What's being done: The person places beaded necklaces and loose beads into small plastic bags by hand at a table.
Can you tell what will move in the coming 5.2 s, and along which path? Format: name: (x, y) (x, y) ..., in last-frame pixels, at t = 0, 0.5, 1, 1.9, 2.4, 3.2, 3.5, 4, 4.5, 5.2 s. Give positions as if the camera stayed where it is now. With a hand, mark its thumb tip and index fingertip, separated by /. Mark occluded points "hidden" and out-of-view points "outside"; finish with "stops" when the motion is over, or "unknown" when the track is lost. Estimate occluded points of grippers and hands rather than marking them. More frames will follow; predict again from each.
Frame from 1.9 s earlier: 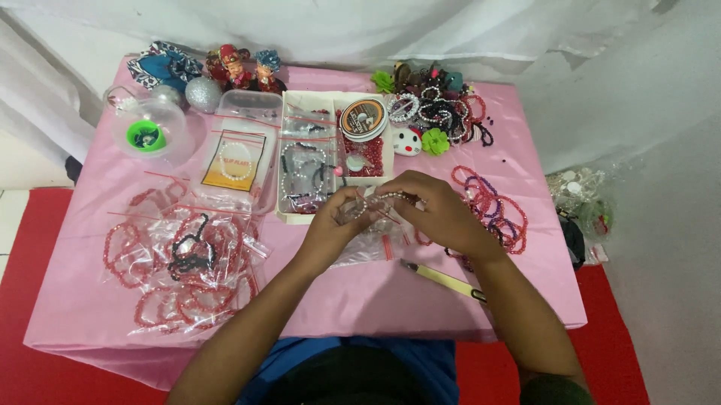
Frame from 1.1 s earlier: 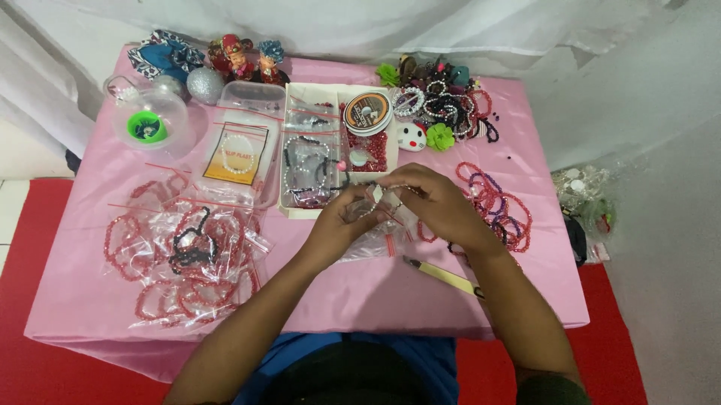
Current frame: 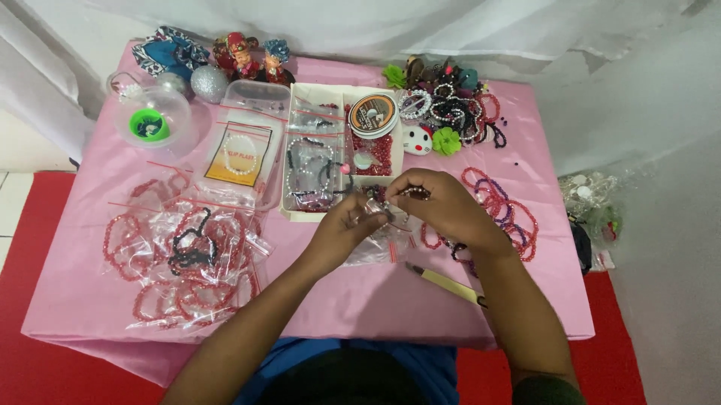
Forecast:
silver beaded bracelet: (389, 198) (383, 203) (381, 202) (369, 221) (398, 213) (389, 231) (387, 217) (376, 230) (335, 232) (268, 236)
clear zip bag with red seal: (375, 213) (370, 218) (370, 216) (369, 215) (392, 208) (387, 221) (381, 209) (376, 222) (369, 223) (266, 234)
left hand: (383, 219)/(375, 211) (386, 217)/(380, 200) (378, 207)/(373, 199) (365, 198)/(359, 196) (389, 234)/(389, 220) (391, 229)/(390, 228) (393, 222)/(391, 213) (379, 206)/(373, 200) (370, 199)/(371, 194) (253, 216)/(257, 215)
right hand: (395, 199)/(386, 195) (386, 204)/(375, 189) (398, 184)/(392, 174) (379, 211)/(381, 207) (410, 174)/(404, 180) (397, 184)/(400, 187) (390, 189)/(395, 177) (387, 202)/(385, 190) (380, 206)/(376, 205) (435, 271)/(431, 275)

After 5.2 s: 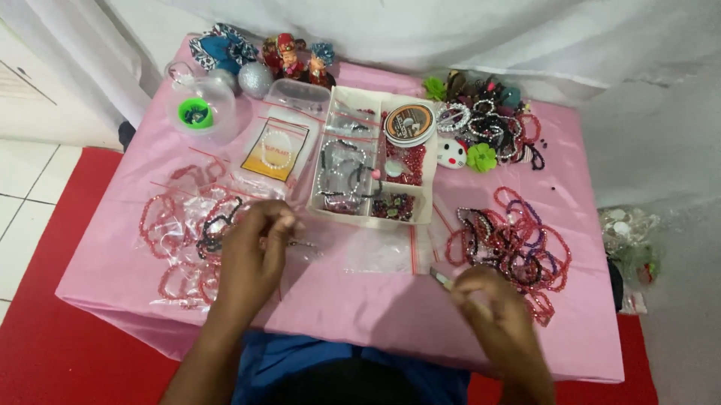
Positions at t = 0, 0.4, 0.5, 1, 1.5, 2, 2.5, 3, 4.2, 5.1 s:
silver beaded bracelet: (295, 239) (340, 164) (349, 166) (346, 168) stops
clear zip bag with red seal: (293, 236) (340, 155) (345, 158) (351, 155) (346, 160) stops
clear zip bag with red seal: hidden hidden hidden hidden hidden (425, 256) (450, 239) (394, 280) (372, 309) (376, 294)
stack of small empty zip bags: (380, 252) (380, 252) (380, 252) (385, 258) (411, 264) (412, 273) stops
left hand: (286, 217)/(289, 217) (334, 121)/(308, 93) (345, 136)/(315, 89) (375, 185)/(367, 142) (372, 202)/(383, 172) (296, 296)/(275, 255) (319, 273)/(310, 256) (363, 299)/(368, 301) (375, 319)/(366, 328) (389, 339)/(379, 347)
right hand: (458, 296)/(453, 300) (387, 334)/(389, 345) (395, 329)/(398, 340) (348, 315)/(360, 277) (380, 302)/(369, 291) (418, 276)/(416, 277) (462, 261)/(463, 241) (416, 294)/(432, 283) (375, 324)/(382, 344) (389, 300)/(383, 284)

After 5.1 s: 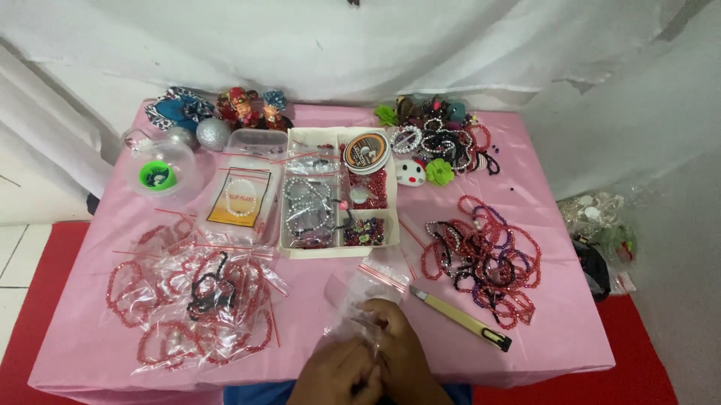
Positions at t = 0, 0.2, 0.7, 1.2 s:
clear zip bag with red seal: (355, 318) (367, 322) (368, 314) (340, 322)
left hand: (372, 362)/(363, 372) (369, 362)/(363, 363) (346, 312)/(351, 311) (321, 317)/(329, 314)
right hand: (369, 322)/(362, 307) (369, 339)/(381, 304) (390, 327)/(376, 323) (357, 359)/(357, 308)

